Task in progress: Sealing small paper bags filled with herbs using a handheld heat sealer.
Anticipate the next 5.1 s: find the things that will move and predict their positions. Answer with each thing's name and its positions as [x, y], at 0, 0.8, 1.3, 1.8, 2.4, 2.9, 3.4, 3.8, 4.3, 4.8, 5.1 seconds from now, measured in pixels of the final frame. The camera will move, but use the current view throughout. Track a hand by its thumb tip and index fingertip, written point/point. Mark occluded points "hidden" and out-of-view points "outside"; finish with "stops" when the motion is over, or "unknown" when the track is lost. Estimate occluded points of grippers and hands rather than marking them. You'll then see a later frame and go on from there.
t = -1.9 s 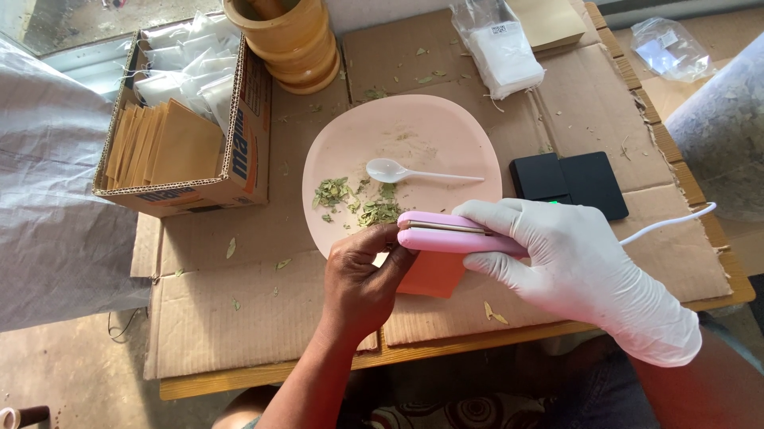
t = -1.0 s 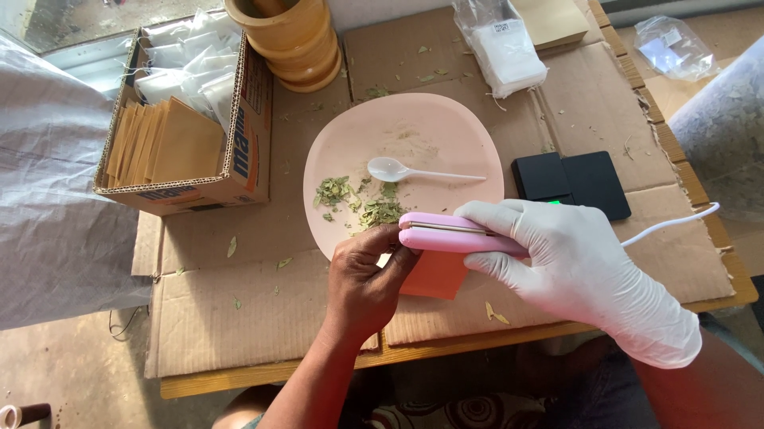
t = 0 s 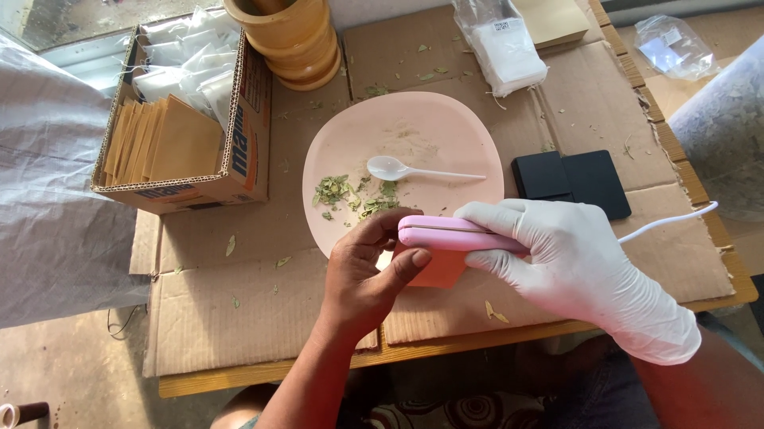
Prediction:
brown paper pouch: [432, 259] [436, 272] [439, 271] [446, 245] [440, 239] [437, 232] [430, 233] stops
pink handheld heat sealer: [477, 236] [483, 249] [483, 250] [507, 219] [500, 208] [493, 203] stops
left hand: [425, 253]/[419, 220] [440, 257]/[434, 238] [440, 259]/[434, 239] [426, 264]/[424, 262] [402, 265]/[402, 256] [397, 254]/[399, 248] [398, 256]/[399, 248] stops
right hand: [469, 258]/[459, 218] [454, 265]/[436, 234] [459, 263]/[462, 250] [483, 230]/[460, 200] [474, 219]/[454, 180] [474, 212]/[461, 179] [470, 212]/[456, 179] [469, 214]/[456, 178] [469, 217]/[453, 182] [469, 216]/[451, 180] [468, 217]/[453, 176]

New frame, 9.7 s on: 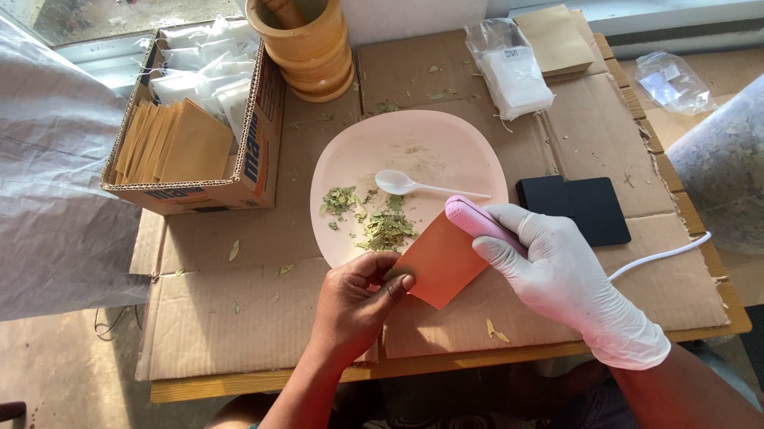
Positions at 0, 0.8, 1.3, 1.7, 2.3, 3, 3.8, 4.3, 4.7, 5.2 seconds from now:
brown paper pouch: [441, 259] [440, 258] [439, 258] [440, 259] [438, 258] [438, 258] [437, 258] [438, 259] [440, 252] [430, 243]
pink handheld heat sealer: [495, 234] [495, 233] [494, 232] [494, 232] [494, 233] [495, 233] [495, 233] [495, 234] [514, 216] [639, 150]
left hand: [410, 278]/[410, 270] [410, 278]/[410, 270] [410, 278]/[411, 271] [409, 278]/[410, 270] [418, 285]/[413, 269] [415, 283]/[414, 272] [414, 284]/[415, 273] [414, 284]/[413, 271] [412, 282]/[411, 270] [399, 276]/[400, 257]
right hand: [474, 241]/[459, 205] [473, 240]/[458, 204] [473, 241]/[459, 208] [474, 241]/[459, 206] [474, 240]/[458, 208] [475, 241]/[457, 207] [474, 242]/[455, 205] [474, 243]/[456, 207] [489, 227]/[485, 192] [597, 129]/[634, 177]

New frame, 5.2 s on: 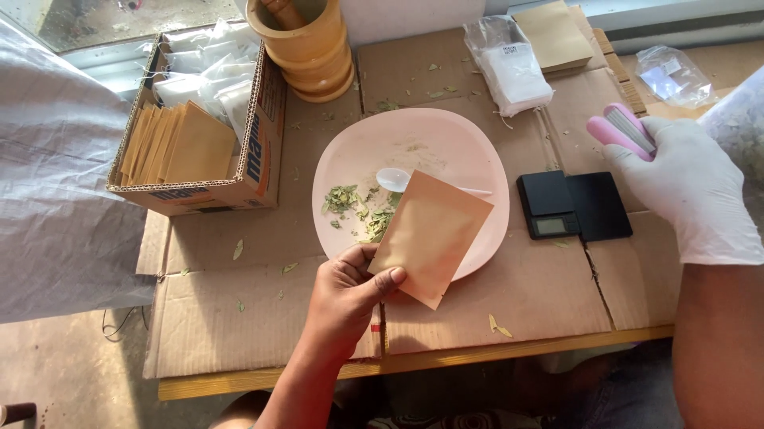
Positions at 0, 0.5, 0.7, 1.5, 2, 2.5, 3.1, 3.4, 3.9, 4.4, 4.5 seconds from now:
brown paper pouch: [431, 240] [425, 239] [424, 238] [424, 249] [416, 267] [411, 267] [406, 270] [419, 298] [298, 191] [149, 108] [160, 114]
pink handheld heat sealer: [639, 143] [621, 144] [623, 146] [629, 151] stops
left hand: [400, 273]/[401, 254] [397, 269]/[397, 253] [396, 269]/[396, 253] [405, 270]/[407, 257] [402, 266]/[405, 264] [399, 260]/[399, 251] [388, 250]/[381, 231] [402, 267]/[409, 238] [248, 177]/[250, 160] [108, 129]/[101, 129] [125, 130]/[119, 135]
right hand: [596, 124]/[635, 170] [588, 142]/[627, 145] [572, 128]/[630, 147] [473, 223]/[460, 211] [460, 238]/[446, 228] [443, 250]/[429, 223] [430, 274]/[417, 262] [437, 295]/[418, 287] [464, 251]/[446, 234] [462, 250]/[443, 240] [462, 251]/[442, 239]

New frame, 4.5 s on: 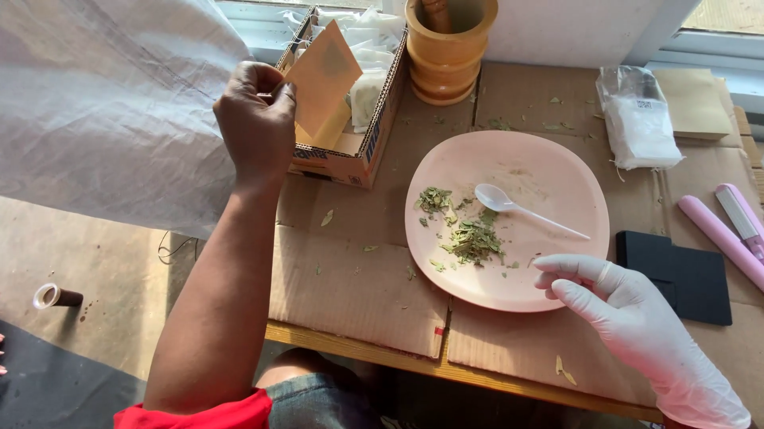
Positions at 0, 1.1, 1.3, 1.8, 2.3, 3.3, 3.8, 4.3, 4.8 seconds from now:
white herb-filled tea bag: hidden hidden hidden hidden hidden hidden [370, 57] [448, 136] [544, 272]
left hand: [287, 84]/[284, 87] [301, 119]/[296, 123] [305, 125]/[301, 123] [306, 121]/[303, 121] [324, 84]/[331, 80] [345, 63]/[358, 63] [343, 36]/[355, 44] [426, 120]/[434, 113] [532, 266]/[533, 256]
right hand: [557, 286]/[536, 268] [551, 287]/[531, 270] [551, 288]/[532, 271] [551, 287]/[532, 271] [556, 286]/[537, 269] [571, 292]/[553, 275] [571, 293]/[551, 274] [571, 286]/[554, 264] [570, 280]/[574, 244]

